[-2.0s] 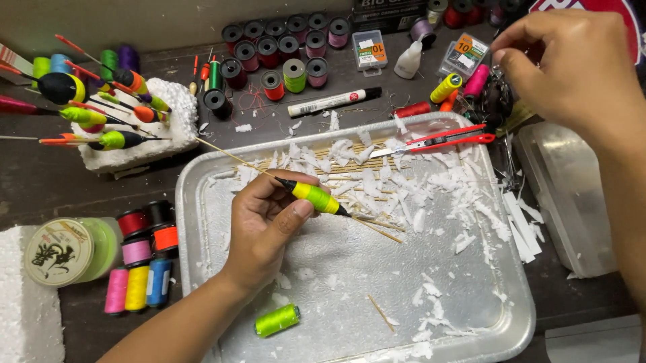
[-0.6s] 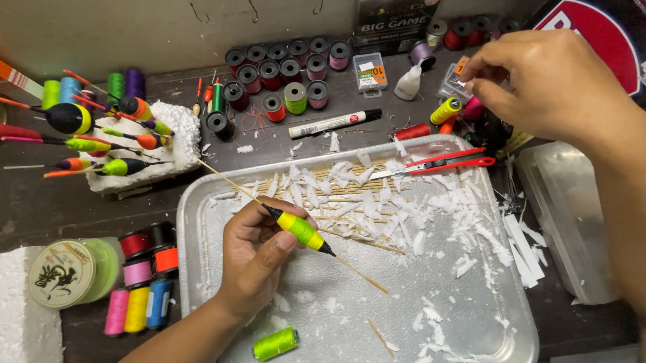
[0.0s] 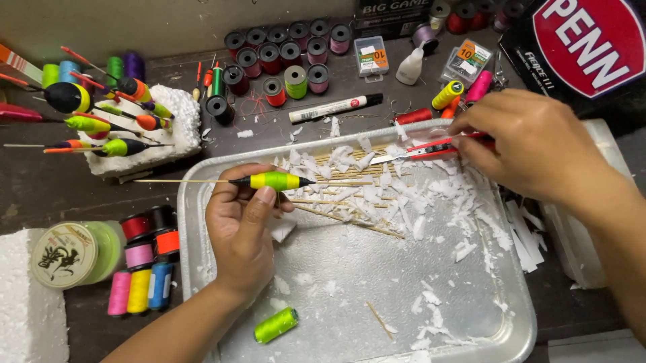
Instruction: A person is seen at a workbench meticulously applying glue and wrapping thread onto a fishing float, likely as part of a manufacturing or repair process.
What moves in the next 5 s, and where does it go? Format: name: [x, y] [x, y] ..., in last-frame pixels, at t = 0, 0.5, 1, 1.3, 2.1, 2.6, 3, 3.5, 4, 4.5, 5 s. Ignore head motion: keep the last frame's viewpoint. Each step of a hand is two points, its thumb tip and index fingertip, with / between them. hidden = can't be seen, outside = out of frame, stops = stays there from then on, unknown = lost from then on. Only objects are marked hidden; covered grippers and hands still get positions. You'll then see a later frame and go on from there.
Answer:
yellow-green fishing float with bamboo stem: [275, 182] [281, 185] [293, 189] [297, 190] [299, 193] [300, 194] [300, 194] [301, 195] [301, 197] [330, 240] [340, 232]
white pointed glue bottle cap: [365, 159] [384, 161] [403, 163] [435, 100] [419, 48] stops
left hand: [269, 190]/[267, 171] [274, 193]/[275, 174] [287, 195]/[287, 178] [290, 196]/[290, 179] [293, 199]/[295, 183] [294, 199]/[295, 183] [294, 199]/[295, 184] [295, 201]/[295, 184] [295, 202]/[297, 184] [328, 248]/[332, 225] [339, 238]/[343, 222]
right hand: [462, 140]/[459, 131] [362, 165]/[362, 157] [400, 177]/[398, 163] [444, 95]/[432, 92] [434, 37]/[421, 38] [432, 35]/[420, 37] [435, 36]/[419, 36] [434, 36]/[421, 37] [433, 37]/[421, 37] [422, 40]/[417, 34] [418, 38]/[415, 38]

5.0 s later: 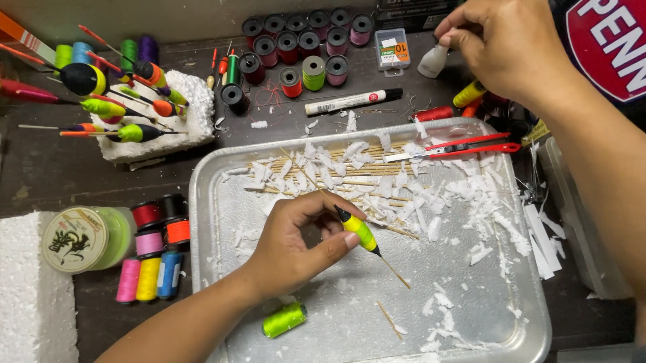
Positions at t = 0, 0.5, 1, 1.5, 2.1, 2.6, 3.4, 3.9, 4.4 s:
yellow-green fishing float with bamboo stem: [358, 231] [370, 248] [363, 230] [363, 228] [357, 222] [345, 200] [360, 205] [347, 210] [339, 202]
left hand: [357, 237]/[362, 221] [369, 255]/[375, 237] [362, 238]/[366, 218] [362, 237]/[365, 215] [356, 229]/[360, 211] [338, 210]/[342, 187] [334, 214]/[343, 172] [342, 215]/[346, 192] [330, 205]/[339, 180]
right hand: [445, 33]/[442, 32] [448, 35]/[441, 37] [449, 37]/[443, 27] [440, 65]/[433, 31] [425, 77]/[459, 35] [423, 204]/[414, 183] [408, 226]/[403, 224] [405, 230]/[397, 223] [531, 194]/[536, 172]

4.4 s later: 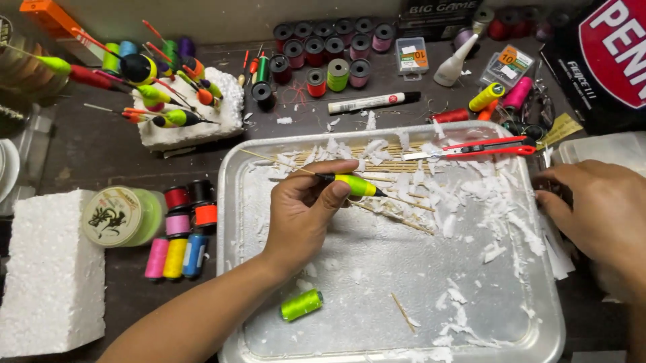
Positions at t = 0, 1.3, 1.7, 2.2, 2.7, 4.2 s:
yellow-green fishing float with bamboo stem: [354, 186] [358, 185] [361, 182] [354, 174] [376, 171] [383, 172]
metal nail clipper: [550, 188] hidden [553, 206] [448, 190] [468, 197] [480, 189]
left hand: [347, 186]/[354, 167] [349, 180]/[335, 165] [352, 183]/[334, 162] [344, 175]/[326, 159] [346, 177]/[350, 159] [360, 189]/[369, 186]
right hand: [539, 195]/[543, 174] outside/[630, 191] [485, 213]/[492, 209] [414, 201]/[420, 191] [426, 212]/[430, 213] [439, 211]/[445, 214]

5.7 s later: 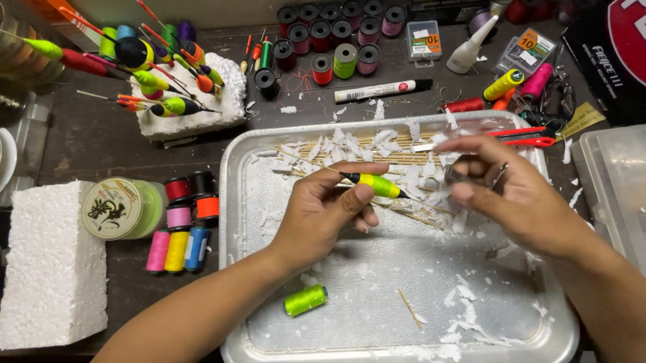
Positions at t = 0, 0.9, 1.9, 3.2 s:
yellow-green fishing float with bamboo stem: [378, 186] [388, 197] [383, 191] [384, 190]
metal nail clipper: [476, 180] [438, 234] [480, 187] [483, 190]
left hand: [371, 192]/[384, 167] [384, 212]/[386, 189] [380, 205]/[380, 187] [381, 204]/[383, 181]
right hand: [455, 189]/[442, 151] [429, 263]/[480, 226] [479, 202]/[472, 186] [482, 205]/[484, 150]

